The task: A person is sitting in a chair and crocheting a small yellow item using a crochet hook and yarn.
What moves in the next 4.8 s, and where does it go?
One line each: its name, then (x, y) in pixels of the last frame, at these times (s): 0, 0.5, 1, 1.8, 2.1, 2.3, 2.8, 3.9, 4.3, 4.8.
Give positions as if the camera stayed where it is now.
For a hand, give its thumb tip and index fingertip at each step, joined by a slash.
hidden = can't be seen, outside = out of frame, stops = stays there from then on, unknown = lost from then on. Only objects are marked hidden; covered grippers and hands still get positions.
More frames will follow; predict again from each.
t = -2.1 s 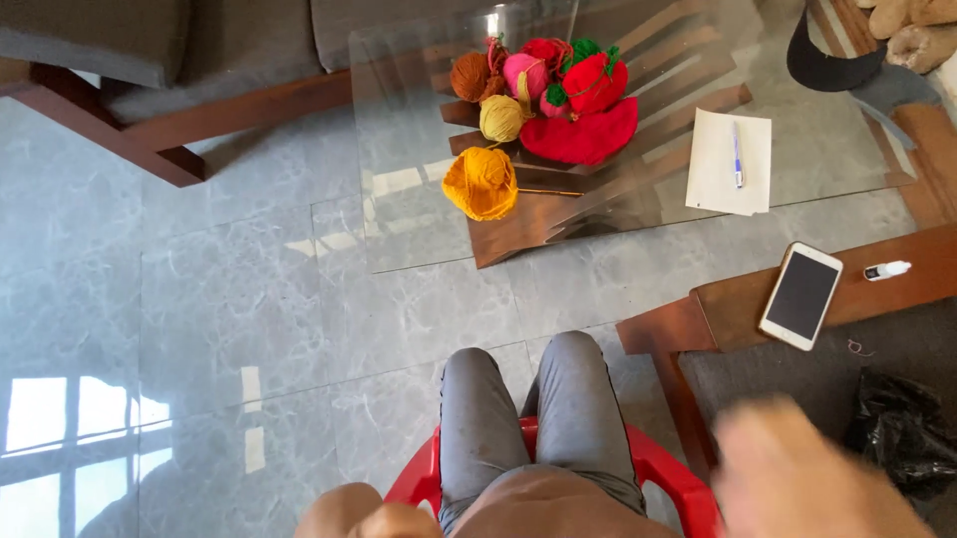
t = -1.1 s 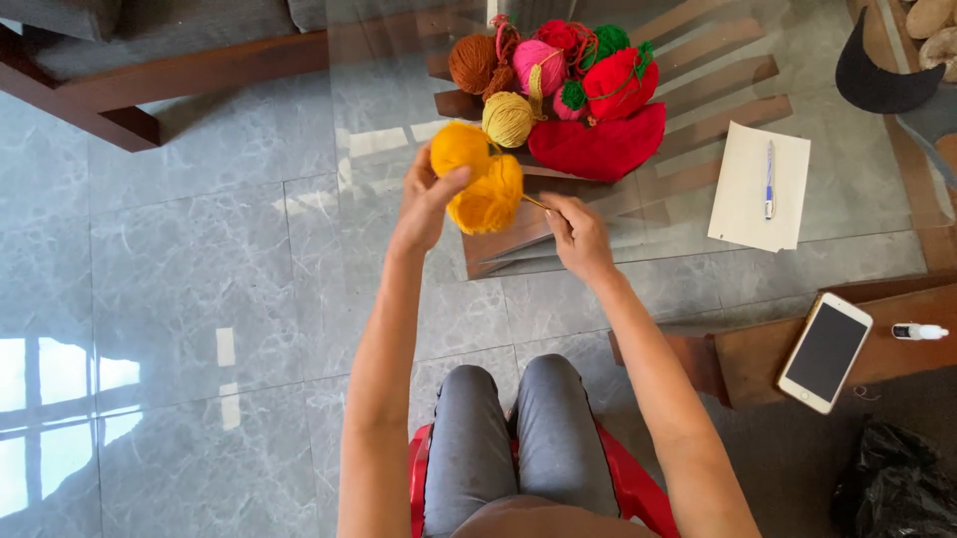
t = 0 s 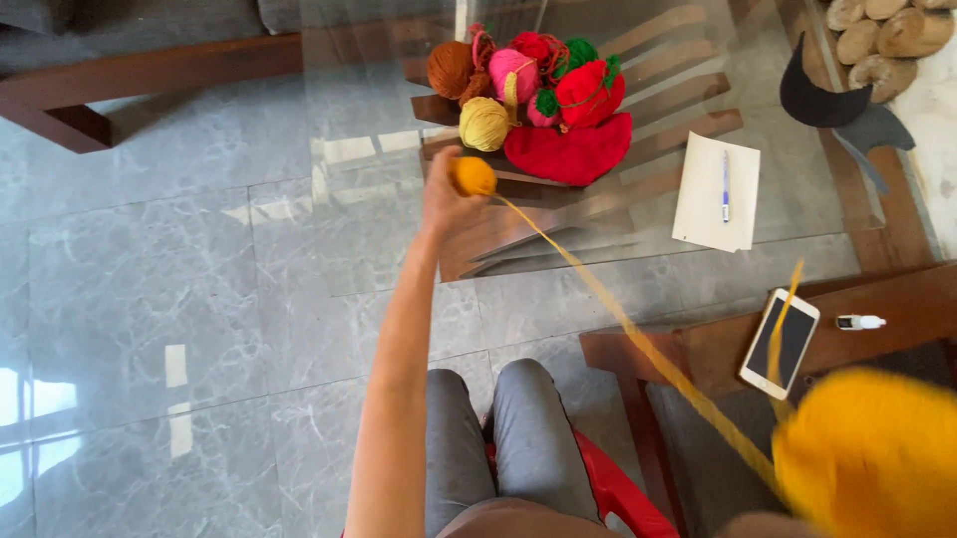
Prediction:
yellow crocheted piece: hidden hidden outside outside outside outside (504, 519) outside (474, 536) outside
golden yellow yarn ball: (473, 176) (542, 123) (533, 139) stops
orange crochet hook: hidden hidden outside outside outside outside hidden (520, 516) (499, 463) (493, 466)
left hand: (486, 196)/(456, 149) (536, 154)/(530, 119) (523, 203)/(533, 185) outside/(541, 519) outside outside (514, 527)/(495, 497) (506, 521)/(505, 513) (450, 487)/(454, 487) (448, 490)/(451, 491)

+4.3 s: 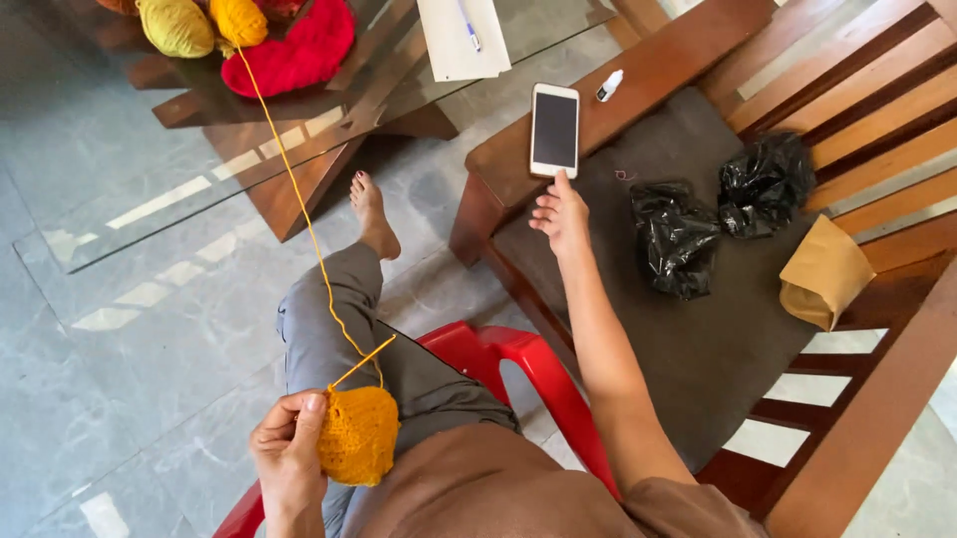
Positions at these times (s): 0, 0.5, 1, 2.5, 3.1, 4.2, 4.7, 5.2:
yellow crocheted piece: (357, 435) (360, 438) (369, 443) (508, 419) (419, 379) (423, 386) (412, 445) (422, 463)
orange crochet hook: (363, 362) (361, 369) (402, 377) (581, 409) (422, 319) (419, 323) (408, 392) (422, 406)
left hand: (315, 402)/(321, 402) (315, 407)/(321, 407) (350, 409)/(352, 410) (439, 380)/(432, 292) (166, 363)/(197, 373) (345, 418)/(354, 420) (348, 411)/(288, 386) (369, 391)/(339, 338)
right hand: (560, 169)/(549, 187) (574, 170)/(566, 183) (372, 406)/(352, 401) (588, 455)/(571, 457) (399, 338)/(405, 343) (407, 332)/(401, 341) (388, 423)/(384, 424) (407, 437)/(399, 435)

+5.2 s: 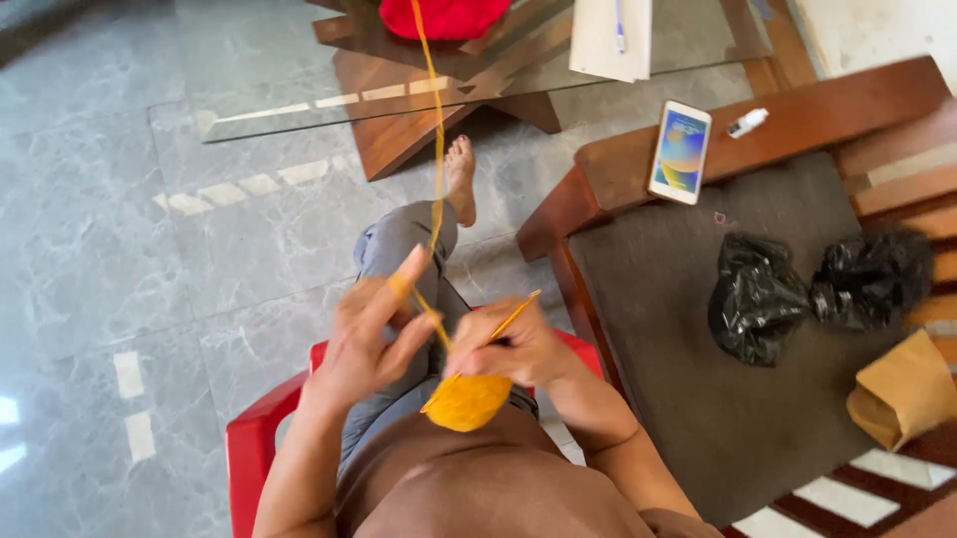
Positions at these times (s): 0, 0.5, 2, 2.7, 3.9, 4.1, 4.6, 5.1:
yellow crocheted piece: (468, 399) (458, 368) (449, 363) (445, 337) (462, 390) (465, 391) (450, 359) (453, 358)
orange crochet hook: (483, 348) (485, 299) (512, 297) (487, 352) (558, 366) (555, 374) (529, 372) (502, 322)
left hand: (433, 321)/(425, 261) (434, 351)/(424, 269) (442, 351)/(430, 312) (421, 319)/(423, 309) (355, 350)/(376, 381) (433, 409)/(412, 284) (443, 345)/(381, 280) (456, 324)/(384, 268)
right hand: (463, 371)/(452, 368) (473, 304)/(455, 303) (519, 286)/(514, 292) (453, 342)/(456, 331) (557, 380)/(545, 357) (544, 391)/(536, 364) (504, 375)/(509, 361) (463, 321)/(466, 307)

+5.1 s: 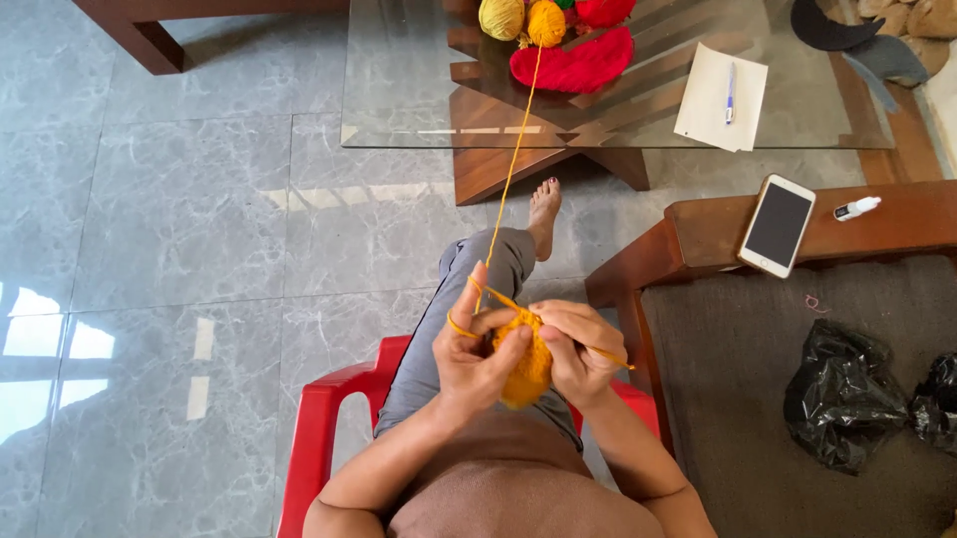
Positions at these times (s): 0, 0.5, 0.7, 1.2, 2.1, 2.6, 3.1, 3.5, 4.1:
yellow crocheted piece: (522, 362) (516, 369) (504, 370) (520, 368) (527, 350) (519, 356) (471, 407) (463, 392) (452, 402)
orange crochet hook: (574, 338) (596, 349) (591, 370) (604, 339) (585, 355) (582, 349) (590, 359) (596, 350) (588, 373)
left hand: (529, 333)/(476, 269) (526, 334)/(508, 266) (521, 341)/(506, 273) (524, 342)/(515, 287) (539, 336)/(515, 257) (519, 323)/(505, 261) (492, 335)/(515, 292) (490, 346)/(512, 304) (480, 355)/(492, 320)
right hand: (538, 328)/(542, 318) (571, 344)/(546, 317) (577, 369)/(570, 356) (600, 341)/(578, 337) (553, 336)/(549, 326) (555, 342)/(552, 323) (579, 363)/(566, 348) (587, 359)/(568, 346) (570, 376)/(560, 361)

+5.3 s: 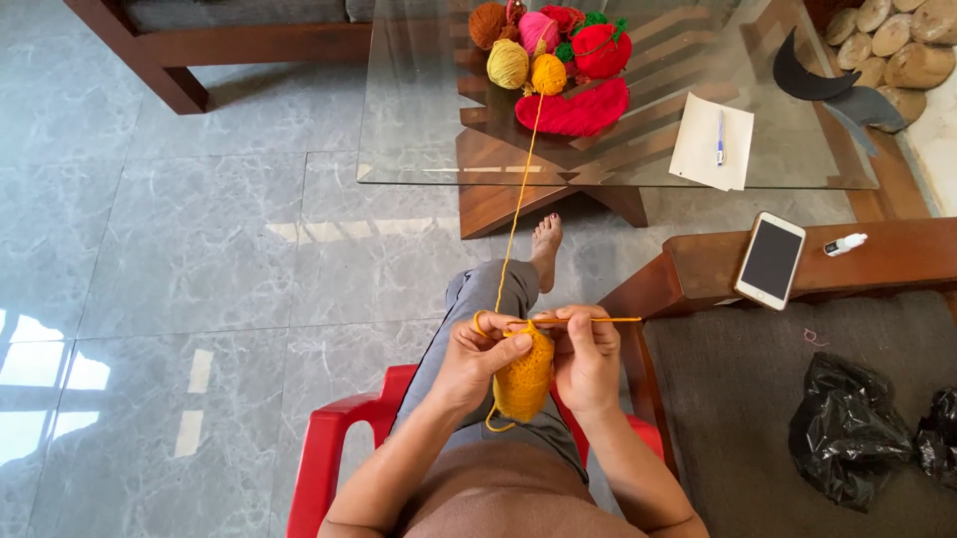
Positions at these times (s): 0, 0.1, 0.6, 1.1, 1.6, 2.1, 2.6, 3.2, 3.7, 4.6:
yellow crocheted piece: (523, 374) (526, 372) (519, 379) (515, 356) (513, 355) (519, 372) (523, 350) (518, 354) stops
orange crochet hook: (580, 320) (580, 321) (562, 379) (581, 357) (568, 346) (576, 307) (587, 340) (585, 349) (581, 348) (583, 339)
left hand: (527, 339)/(523, 328) (527, 336)/(526, 328) (506, 325)/(509, 323) (511, 326)/(510, 329) (506, 318)/(506, 320) (508, 324)/(506, 321) (510, 315)/(513, 300) (516, 323)/(515, 310) (516, 323)/(512, 310) (520, 335)/(506, 313)
right hand: (580, 315)/(563, 320) (576, 317)/(561, 322) (541, 374)/(542, 358) (554, 349)/(551, 339) (542, 344)/(540, 332) (580, 306)/(566, 304) (567, 334)/(569, 328) (562, 345)/(562, 338) (561, 344)/(561, 336) (546, 331)/(553, 334)

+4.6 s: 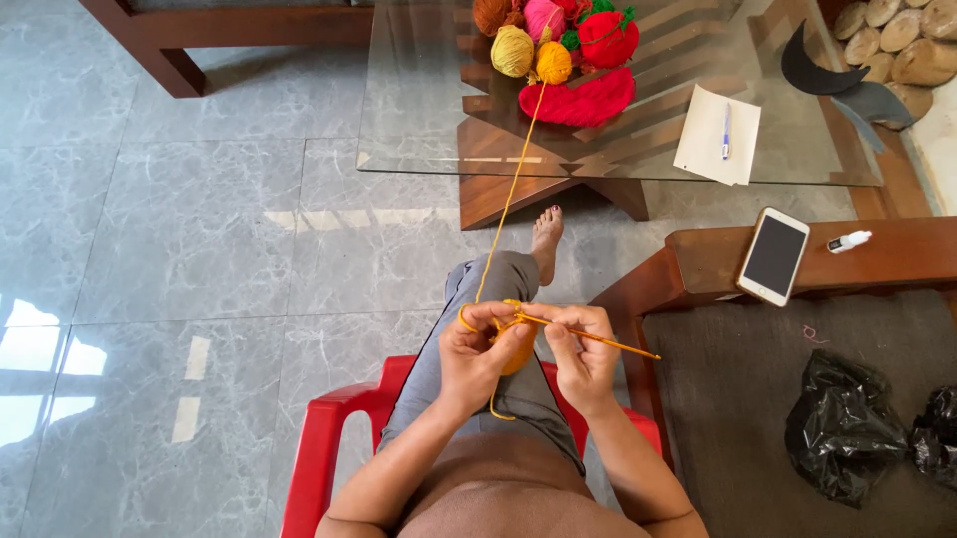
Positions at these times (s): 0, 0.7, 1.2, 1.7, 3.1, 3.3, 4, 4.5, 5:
yellow crocheted piece: (514, 345) (509, 349) (508, 348) (521, 350) (515, 351) (523, 352) (560, 357) (577, 361) (545, 383)
orange crochet hook: (586, 335) (580, 354) (585, 346) (583, 340) (564, 326) (578, 325) (614, 341) (651, 400) (601, 329)
left hand: (521, 329)/(508, 307) (528, 326)/(519, 303) (526, 323)/(521, 310) (532, 322)/(524, 306) (526, 325)/(522, 307) (510, 326)/(509, 299) (465, 316)/(454, 337) (490, 427)/(512, 422) (554, 374)/(468, 264)
right hand: (549, 326)/(555, 329) (544, 333)/(538, 335) (541, 327)/(545, 325) (542, 323)/(546, 318) (530, 313)/(522, 300) (548, 309)/(538, 298) (568, 320)/(570, 313) (605, 358)/(613, 355) (569, 330)/(567, 324)

